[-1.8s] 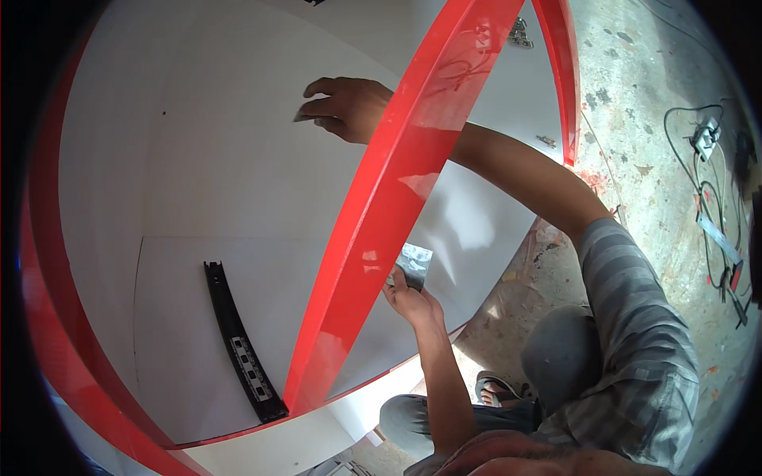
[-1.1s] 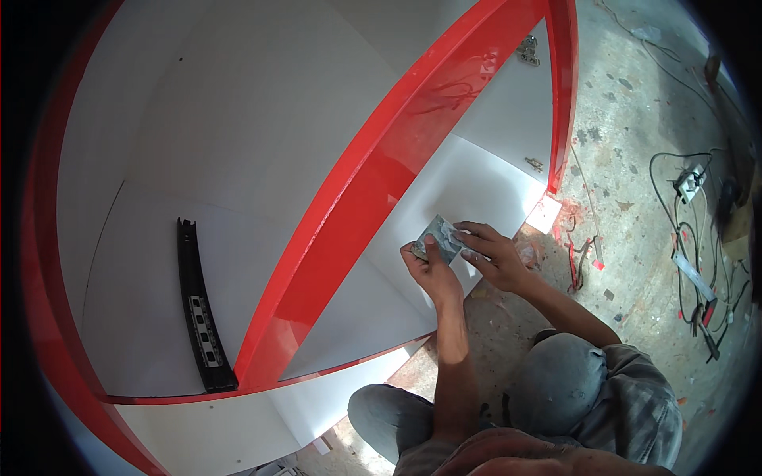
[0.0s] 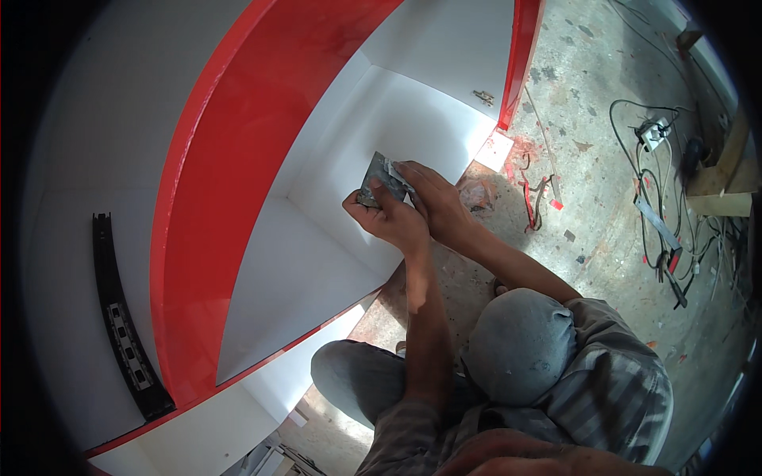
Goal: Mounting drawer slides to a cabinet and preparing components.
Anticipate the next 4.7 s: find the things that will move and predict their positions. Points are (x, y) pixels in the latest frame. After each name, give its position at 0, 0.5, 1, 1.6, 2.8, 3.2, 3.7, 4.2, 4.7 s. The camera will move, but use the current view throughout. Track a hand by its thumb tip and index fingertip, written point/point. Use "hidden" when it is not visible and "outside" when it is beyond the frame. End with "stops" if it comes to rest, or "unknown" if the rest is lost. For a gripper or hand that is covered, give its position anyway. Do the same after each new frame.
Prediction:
black-handled putty knife: (404, 182) (404, 174) (449, 172) (332, 45) hidden hidden hidden hidden (206, 10)
wide metal scraper blade: (381, 181) (381, 181) (386, 192) (340, 196) (200, 241) (202, 243) (198, 243) (198, 244) (221, 225)
left hand: (372, 182)/(365, 184) (366, 182)/(362, 183) (359, 191)/(362, 185) (307, 190)/(299, 179) (165, 238)/(171, 237) (171, 242)/(174, 241) (167, 242)/(173, 241) (167, 242)/(168, 237) (194, 228)/(196, 228)
right hand: (410, 193)/(401, 166) (425, 192)/(405, 165) (459, 185)/(446, 175) (336, 33)/(333, 44) outside outside unknown

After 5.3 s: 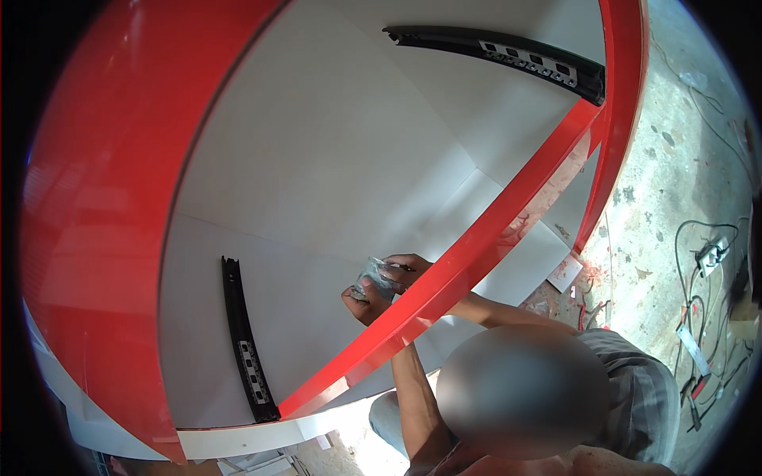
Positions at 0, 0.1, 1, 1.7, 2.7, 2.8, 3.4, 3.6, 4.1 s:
black-handled putty knife: (388, 267) (385, 268) hidden hidden (504, 265) (525, 256) (491, 261) (474, 265) (477, 275)
wide metal scraper blade: (374, 281) (371, 281) (395, 285) (435, 259) hidden hidden (454, 281) stops
left hand: (363, 282)/(366, 288) (363, 285)/(365, 292) (385, 293)/(389, 279) (428, 272)/(434, 264) (429, 274)/(429, 257) (428, 272)/(428, 253) (436, 275)/(432, 268) (434, 278)/(431, 274) (430, 279)/(427, 279)
right hand: (399, 297)/(388, 273) (396, 301)/(386, 275) (418, 285)/(410, 276) (456, 271)/(458, 277) (486, 267)/(478, 246) (502, 264)/(495, 241) (494, 285)/(484, 267) (479, 283)/(464, 268) (480, 299)/(467, 282)

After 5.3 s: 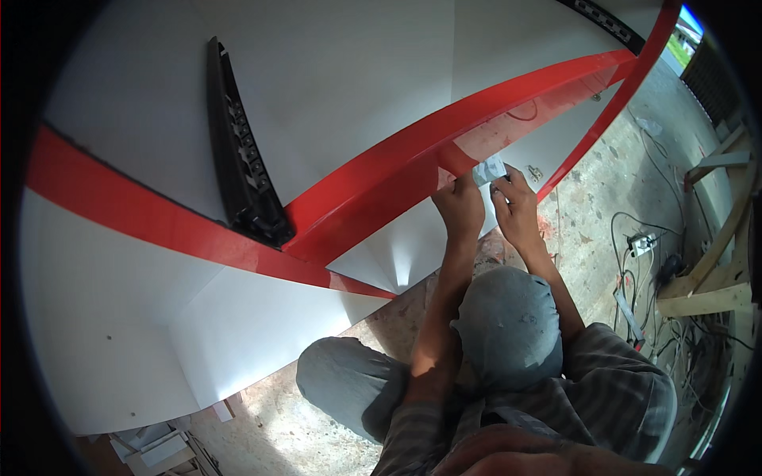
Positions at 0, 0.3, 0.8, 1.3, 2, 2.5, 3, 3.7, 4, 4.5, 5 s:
black-handled putty knife: (498, 170) (511, 178) (519, 156) (498, 58) (553, 209) hidden hidden hidden hidden hidden hidden
wide metal scraper blade: (481, 175) (475, 173) (466, 170) (404, 190) (451, 311) hidden hidden hidden hidden hidden hidden
left hand: (472, 152)/(460, 139) (466, 154)/(464, 146) (440, 144)/(432, 137) (380, 157)/(368, 148) (448, 293)/(432, 283) unknown
right hand: (497, 196)/(492, 180) (516, 190)/(509, 171) (523, 143)/(512, 139) (525, 51)/(490, 45) (549, 206)/(541, 217) unknown

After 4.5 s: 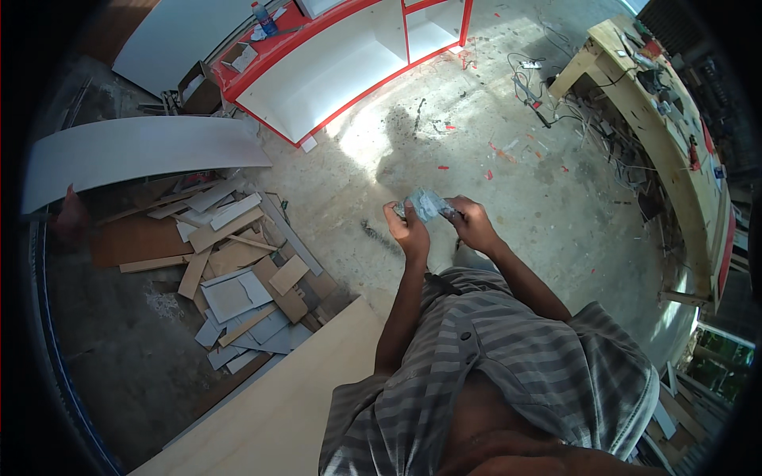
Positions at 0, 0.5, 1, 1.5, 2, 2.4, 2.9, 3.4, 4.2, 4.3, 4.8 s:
black-handled putty knife: (442, 207) (517, 208) (511, 193) (505, 119) (494, 63) (539, 85) (647, 177) (668, 170) (669, 152) (670, 151) (681, 150)
wide metal scraper blade: (419, 207) (469, 190) (513, 176) (466, 122) (485, 70) (546, 77) (601, 114) (659, 134) (666, 136) (668, 135) (678, 131)
left hand: (405, 203)/(399, 204) (441, 184)/(436, 188) (475, 174)/(465, 178) (442, 126)/(450, 132) (489, 83)/(497, 87) (533, 85)/(534, 92) (581, 107)/(585, 115) (647, 138)/(643, 138) (658, 145)/(651, 146) (659, 145)/(652, 145) (617, 66)/(612, 61)
right hand: (447, 213)/(441, 204) (521, 212)/(512, 209) (511, 193)/(507, 202) (505, 115)/(501, 120) (497, 69)/(497, 67) (536, 85)/(534, 83) (641, 178)/(640, 178) (664, 179)/(664, 180) (671, 160)/(669, 160) (673, 161)/(672, 159) (681, 161)/(680, 158)

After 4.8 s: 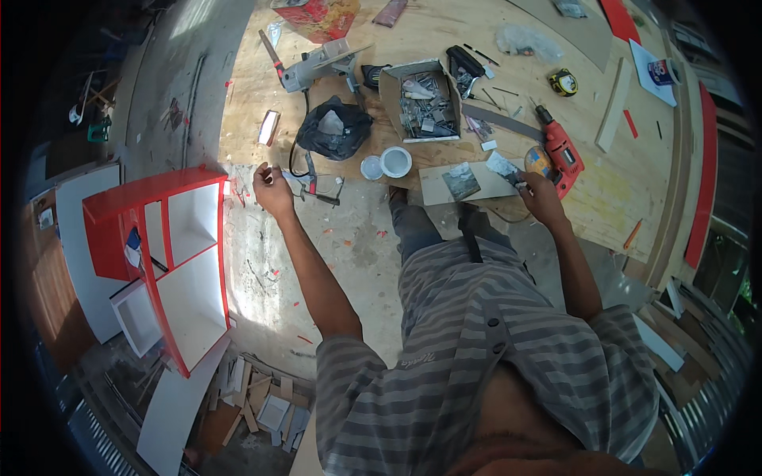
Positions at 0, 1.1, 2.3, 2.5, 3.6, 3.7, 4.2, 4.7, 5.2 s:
black-handled putty knife: (507, 170) (477, 148) stops
wide metal scraper blade: (461, 181) (461, 181) (448, 180) (451, 182) (451, 174) (449, 176) (449, 167) (446, 168) (452, 164)
sandpaper-wrapped sanding block: (269, 127) (474, 206) (459, 182) (461, 181) (458, 157) (459, 170) (461, 156) (459, 170) (458, 144)
small pale rectangular board: (473, 181) (473, 181) (473, 181) (473, 181) (473, 181) (473, 181) (464, 167) (458, 167) (465, 162)
left hand: (273, 169)/(264, 168) (471, 216)/(461, 195) (452, 197)/(443, 178) (458, 198)/(446, 179) (459, 193)/(444, 174) (456, 193)/(441, 175) (460, 189)/(446, 172) (458, 191)/(445, 176) (465, 192)/(451, 176)
right hand: (518, 187)/(516, 173) (469, 199)/(463, 191) (462, 188)/(458, 171) (467, 187)/(464, 169) (461, 173)/(460, 156) (464, 183)/(462, 166) (465, 170)/(464, 152) (464, 179)/(465, 162) (463, 167)/(462, 149)

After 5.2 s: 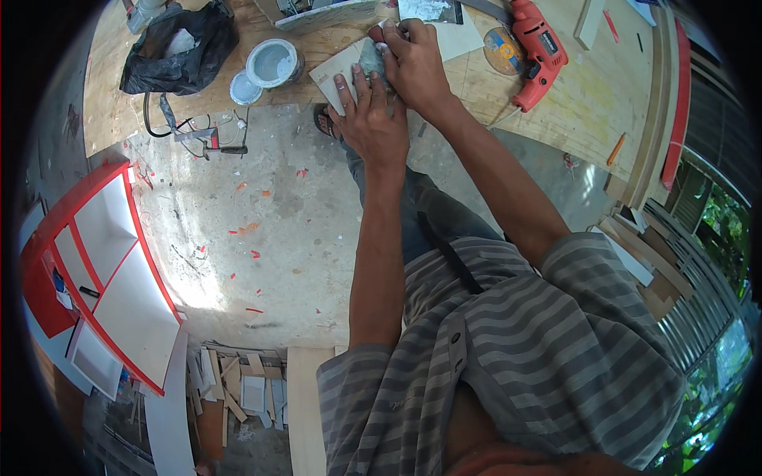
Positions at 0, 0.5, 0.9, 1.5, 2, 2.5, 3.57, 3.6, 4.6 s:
black-handled putty knife: (430, 10) (430, 10) (430, 10) (430, 10) (430, 10) (430, 10) (430, 10) (430, 10) (449, 11)
wide metal scraper blade: (373, 62) (371, 68) (374, 64) (377, 63) (372, 68) (372, 67) (374, 70) (373, 71) (345, 61)
sandpaper-wrapped sanding block: (381, 35) (394, 56) (396, 41) (394, 33) (445, 83) (402, 67) (405, 77) (417, 77) (448, 46)
left hand: (396, 100)/(374, 80) (392, 98)/(372, 79) (395, 96)/(375, 79) (397, 96)/(377, 78) (385, 95)/(365, 80) (366, 85)/(355, 78) (371, 87)/(361, 69) (370, 88)/(358, 70) (377, 96)/(353, 81)
right hand: (390, 65)/(387, 39) (398, 73)/(395, 47) (404, 67)/(403, 44) (401, 66)/(398, 39) (445, 97)/(444, 72) (410, 86)/(405, 59) (410, 83)/(409, 58) (421, 83)/(423, 57) (444, 33)/(438, 29)

